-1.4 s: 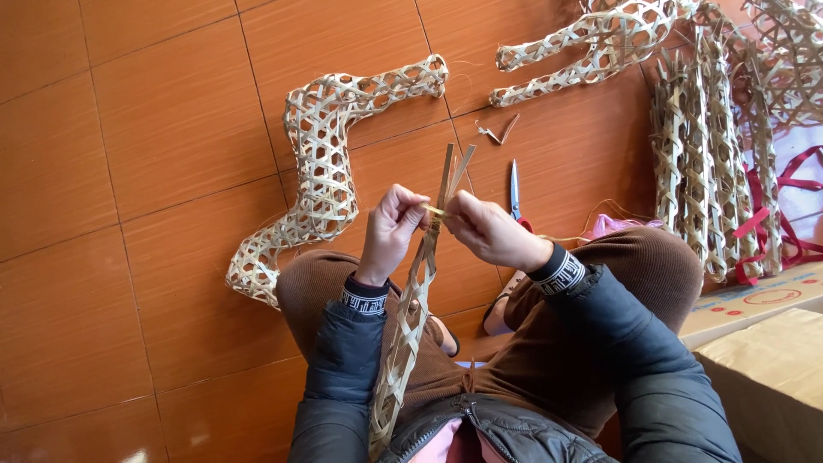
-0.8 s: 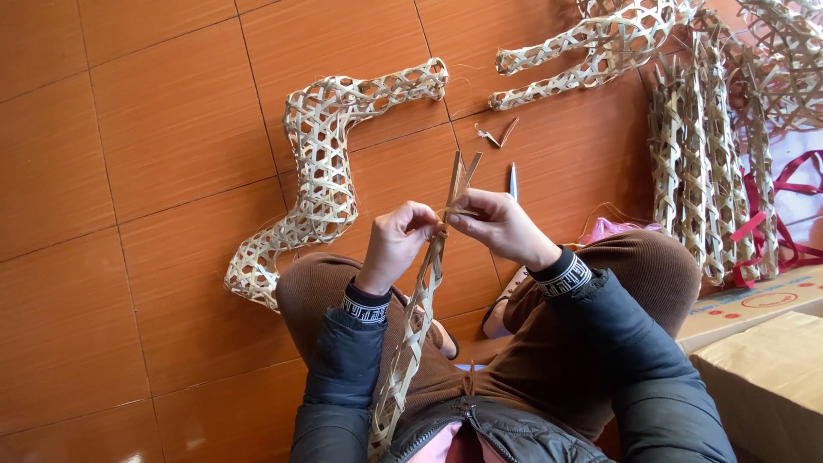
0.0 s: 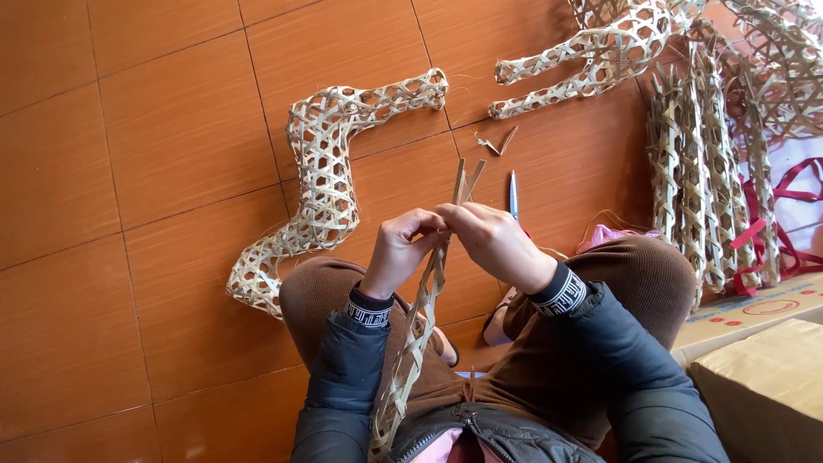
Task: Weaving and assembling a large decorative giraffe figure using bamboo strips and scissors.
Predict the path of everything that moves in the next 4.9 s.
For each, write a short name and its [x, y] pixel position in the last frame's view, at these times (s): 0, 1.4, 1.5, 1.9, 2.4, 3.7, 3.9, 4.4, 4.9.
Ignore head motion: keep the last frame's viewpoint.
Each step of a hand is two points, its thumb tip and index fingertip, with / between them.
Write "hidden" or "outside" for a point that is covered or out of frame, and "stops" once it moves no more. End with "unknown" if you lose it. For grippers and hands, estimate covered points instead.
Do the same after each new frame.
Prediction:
narrow woven bamboo leg tube: [415, 334] [415, 316] [415, 316] [415, 309] [410, 309] [375, 278] [376, 266] [380, 257] [381, 271]
red-handled scissors: [513, 208] [513, 208] [513, 208] [513, 208] [513, 208] [513, 208] [505, 215] [505, 212] [461, 237]
thin golden tying ribbon: [547, 242] [553, 244] [557, 244] [428, 217] [428, 211] [494, 198] [475, 216] [487, 211] [488, 221]
left hand: [448, 234]/[446, 229] [430, 220]/[434, 203] [426, 221]/[431, 206] [425, 221]/[426, 212] [420, 221]/[418, 217] [393, 205]/[390, 208] [394, 205]/[391, 208] [396, 207]/[395, 206] [397, 208]/[400, 188]
right hand: [455, 218]/[438, 212] [442, 227]/[443, 224] [438, 227]/[436, 225] [440, 215]/[438, 222] [439, 215]/[430, 213] [440, 217]/[445, 219] [481, 227]/[480, 226] [498, 231]/[504, 216] [454, 239]/[455, 236]

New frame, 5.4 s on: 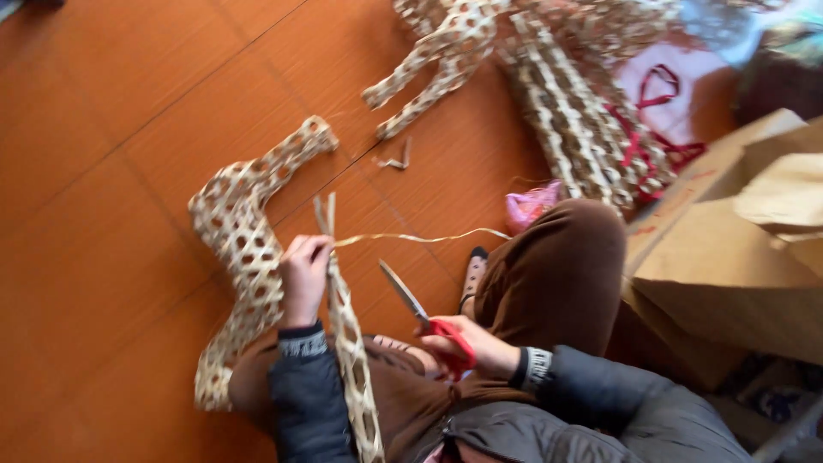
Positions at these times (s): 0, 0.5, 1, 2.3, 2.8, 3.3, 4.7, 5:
narrow woven bamboo leg tube: [351, 354] [357, 370] [376, 375] [421, 344] [433, 269] [452, 161] [420, 189] [427, 202]
woven bamboo giraffe body: [248, 251] [248, 251] [248, 251] [248, 251] [248, 251] [250, 257] [326, 182] [330, 183]
red-handled scissors: [427, 324] [427, 274] [380, 262] [462, 244] stops
thin golden tying ribbon: [411, 238] [426, 242] [462, 251] [438, 221] stops
left hand: [330, 248]/[332, 242] [339, 238]/[335, 239] [371, 235]/[370, 248] [372, 279]/[366, 255] [309, 328]/[327, 320] [292, 311]/[304, 302] [314, 252]/[262, 223] [318, 250]/[267, 227]
right hand: [429, 342]/[419, 340] [429, 309]/[431, 270] [381, 284]/[388, 259] [425, 248]/[428, 253] unknown

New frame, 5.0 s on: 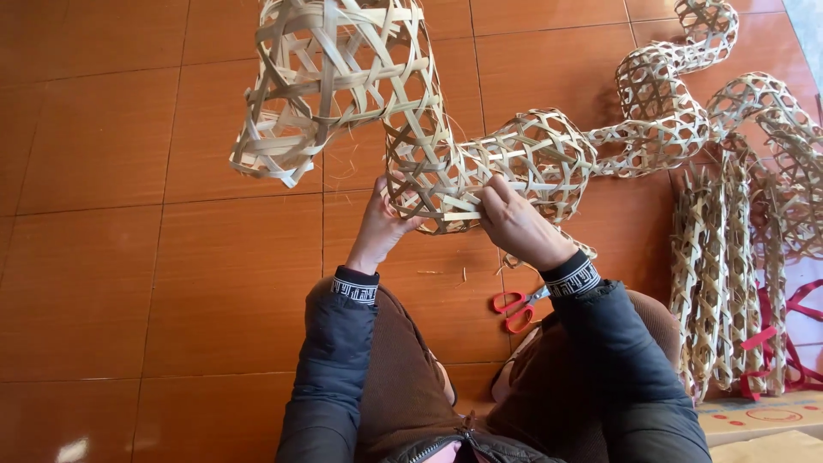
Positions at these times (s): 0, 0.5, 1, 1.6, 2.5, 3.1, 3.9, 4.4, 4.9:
narrow woven bamboo leg tube: [553, 234] [573, 237] [558, 246] [540, 257] [457, 203] [449, 211] [438, 209] [434, 201] [439, 199]
woven bamboo giraffe body: [486, 170] [486, 163] [493, 161] [492, 158] [445, 127] [453, 136] [444, 133] [443, 130] [447, 135]
left hand: [432, 218]/[406, 175] [406, 204]/[410, 171] [412, 206]/[405, 196] [412, 196]/[412, 181] [414, 190]/[366, 157] [414, 200]/[378, 166] [391, 195]/[367, 163] [394, 193]/[367, 168] [395, 201]/[372, 170]
right hand: [480, 212]/[482, 204] [490, 207]/[493, 196] [487, 213]/[500, 205] [485, 203]/[513, 211] [453, 210]/[461, 216] [446, 221]/[445, 217] [436, 222]/[443, 232] [436, 214]/[435, 217] [442, 205]/[442, 204]

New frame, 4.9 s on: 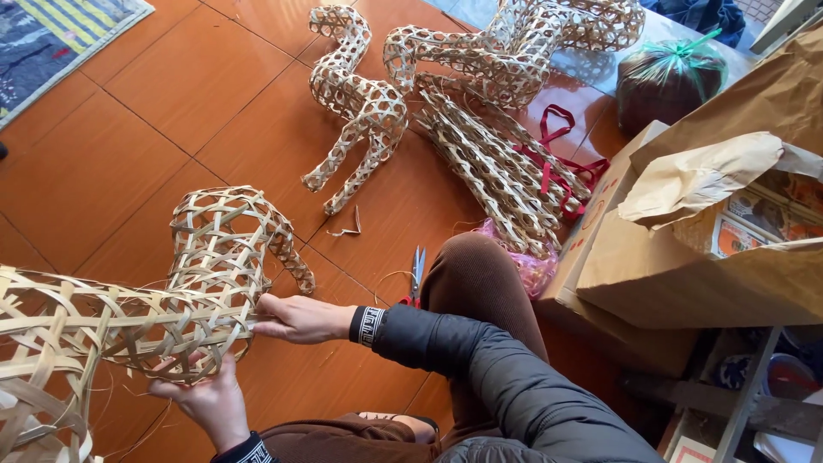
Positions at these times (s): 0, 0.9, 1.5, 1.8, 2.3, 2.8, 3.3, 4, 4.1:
narrow woven bamboo leg tube: [257, 322] [335, 344] [327, 312] [384, 306] [385, 302] [332, 332] [320, 319] [327, 324] [332, 327]
woven bamboo giraffe body: [216, 270] [224, 270] [230, 263] [237, 260] [262, 254] [265, 268] [267, 270] [254, 252] [256, 249]
left hand: [224, 357]/[171, 359] [240, 345]/[182, 349] [247, 329]/[198, 336] [252, 333]/[203, 336] [270, 329]/[226, 333] [281, 319]/[235, 332] [292, 318]/[248, 327] [283, 316]/[241, 330] [281, 318]/[234, 332]
right hand: [260, 326]/[266, 320] [270, 326]/[269, 317] [327, 326]/[320, 306] [326, 321]/[321, 301] [318, 319]/[311, 300] [306, 306]/[298, 314] [289, 331]/[288, 300] [296, 337]/[294, 305] [302, 340]/[296, 305]

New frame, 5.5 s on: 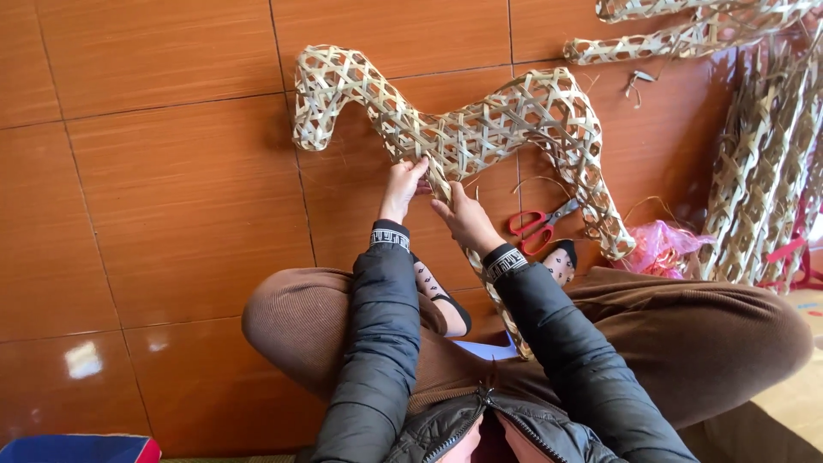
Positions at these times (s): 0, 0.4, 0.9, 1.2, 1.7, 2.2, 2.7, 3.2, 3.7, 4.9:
narrow woven bamboo leg tube: [476, 261] [480, 259] [473, 257] [474, 253] [444, 252] [406, 252] [405, 245] [414, 234] [498, 257] [498, 257]
woven bamboo giraffe body: [473, 135] [486, 129] [487, 124] [472, 124] [469, 125] [449, 127] [462, 122] [455, 123] [511, 125] [511, 125]
red plastic string: hidden hidden hidden hidden hidden hidden [706, 255] outside outside [601, 171]
left hand: [427, 156]/[429, 170] [435, 144]/[432, 168] [440, 147]/[434, 158] [437, 146]/[430, 151] [425, 148]/[417, 151] [395, 155]/[396, 159] [405, 150]/[402, 160] [393, 143]/[388, 159] [644, 229]/[647, 181] [253, 102]/[252, 78]
right hand: [433, 201]/[446, 192] [435, 190]/[451, 192] [433, 186]/[450, 190] [457, 213]/[460, 195] [552, 247]/[551, 215] [751, 279]/[752, 268] [697, 256]/[693, 257] outside outside outside

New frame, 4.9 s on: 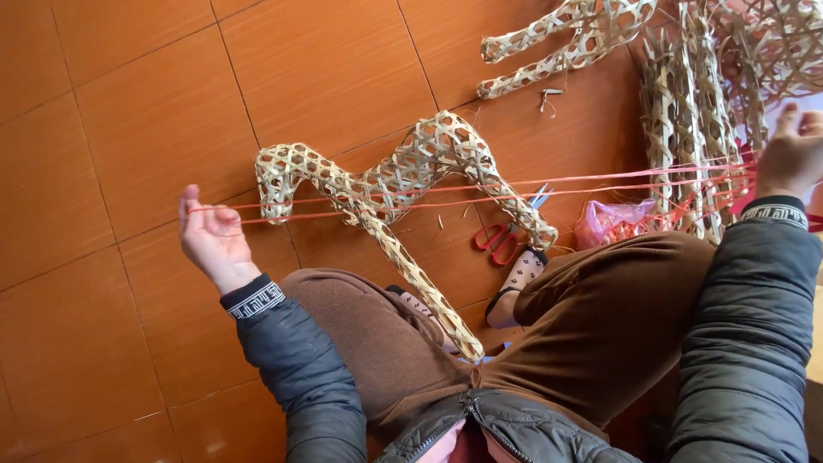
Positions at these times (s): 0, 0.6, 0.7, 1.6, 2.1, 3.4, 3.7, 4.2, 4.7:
red plastic string: [495, 190] [528, 196] [545, 180] [488, 200] [513, 189] [548, 214] [547, 213] [541, 213] [532, 231]
left hand: [195, 204]/[191, 186] [228, 194]/[224, 182] [308, 185]/[302, 170] [368, 204]/[371, 203] [387, 190]/[377, 172] [405, 196]/[422, 178] [428, 192]/[432, 179] [395, 217]/[399, 224] [365, 233]/[371, 247]

